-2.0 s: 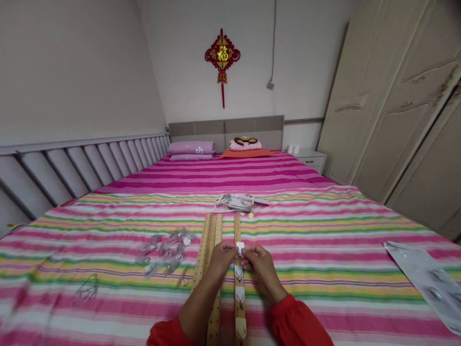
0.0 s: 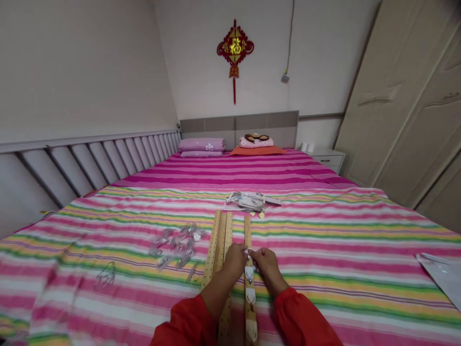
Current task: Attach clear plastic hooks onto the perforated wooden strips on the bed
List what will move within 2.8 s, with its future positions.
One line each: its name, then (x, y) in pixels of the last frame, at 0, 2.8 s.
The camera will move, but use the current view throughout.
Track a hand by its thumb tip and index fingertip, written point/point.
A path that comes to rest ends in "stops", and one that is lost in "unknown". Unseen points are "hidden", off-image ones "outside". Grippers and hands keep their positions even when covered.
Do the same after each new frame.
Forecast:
left hand: (247, 255)/(253, 258) (241, 248)/(239, 250)
right hand: (247, 247)/(256, 258) (246, 255)/(240, 253)

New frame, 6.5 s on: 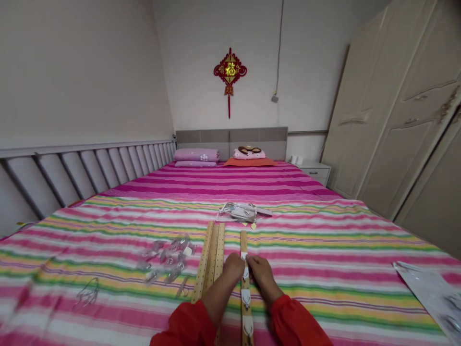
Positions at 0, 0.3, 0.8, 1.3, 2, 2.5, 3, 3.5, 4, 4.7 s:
white adhesive hook: (188, 251) (188, 251) (188, 251) (184, 248) (182, 255) (180, 260) (176, 258) (189, 251) (232, 262) (246, 261)
left hand: (247, 260)/(247, 265) (234, 263)/(240, 266) (186, 245)/(189, 250) (182, 245)/(183, 250) unknown
right hand: (245, 253)/(245, 265) (251, 262)/(252, 274) (252, 263)/(254, 277) (252, 264)/(256, 278) (223, 256)/(222, 258) (193, 261)/(188, 262) (193, 263)/(192, 267) (206, 245)/(203, 257) (233, 253)/(234, 267) (251, 254)/(254, 267)

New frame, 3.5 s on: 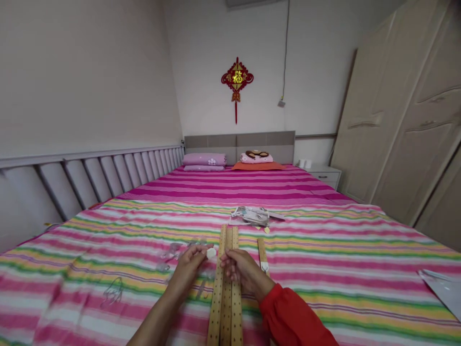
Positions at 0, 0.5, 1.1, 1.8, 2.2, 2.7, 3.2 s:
white adhesive hook: (211, 253) (254, 264) (267, 264) (271, 266) (271, 268) (275, 265) (272, 257)
left hand: (208, 249)/(208, 251) (248, 273)/(257, 270) (260, 270)/(257, 267) (274, 279)/(263, 258) (270, 268)/(269, 265) (277, 269)/(280, 264) (275, 259)/(269, 263)
right hand: (224, 248)/(222, 259) (253, 256)/(254, 269) (271, 257)/(275, 270) (277, 266)/(279, 275) (273, 270)/(276, 279) (274, 265)/(278, 274) (279, 259)/(277, 264)

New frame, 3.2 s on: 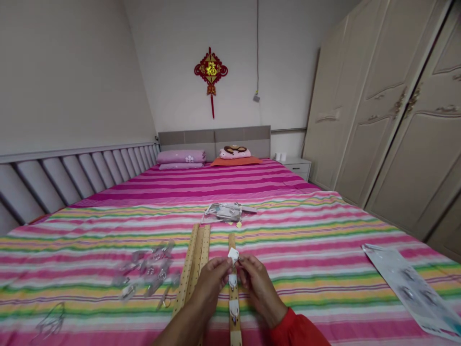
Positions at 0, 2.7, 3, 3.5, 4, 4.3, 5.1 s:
clear plastic hook: hidden hidden hidden hidden (130, 308) (155, 308) (198, 256)
left hand: (234, 257)/(231, 261) (233, 240)/(235, 244) (231, 247)/(228, 250) (215, 256)/(217, 251) (144, 296)/(142, 291) (160, 303)/(161, 303) (199, 266)/(194, 264)
right hand: (239, 256)/(238, 260) (234, 245)/(239, 252) (236, 243)/(239, 253) (236, 245)/(238, 253) (236, 248)/(237, 254) (236, 251)/(238, 255) (227, 251)/(229, 256)

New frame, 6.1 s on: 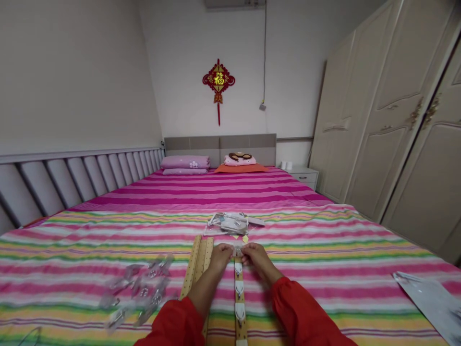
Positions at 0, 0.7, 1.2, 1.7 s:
left hand: (235, 247)/(233, 251) (233, 255)/(233, 256) (236, 256)/(240, 251) (240, 255)/(240, 248)

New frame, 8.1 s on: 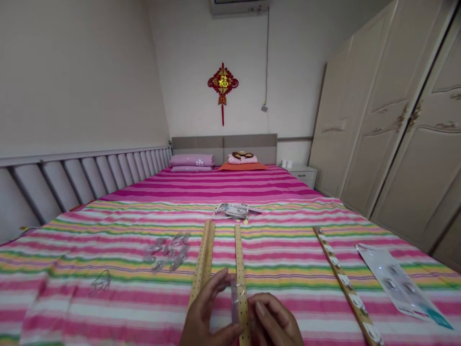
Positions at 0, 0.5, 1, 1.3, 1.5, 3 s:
clear plastic hook: (238, 298) (234, 299) (244, 293) (243, 282) (243, 270) (238, 228)
left hand: (236, 323)/(224, 270) (236, 326)/(223, 272) (247, 317)/(237, 274) (238, 286)/(237, 274) (241, 271)/(240, 268) unknown

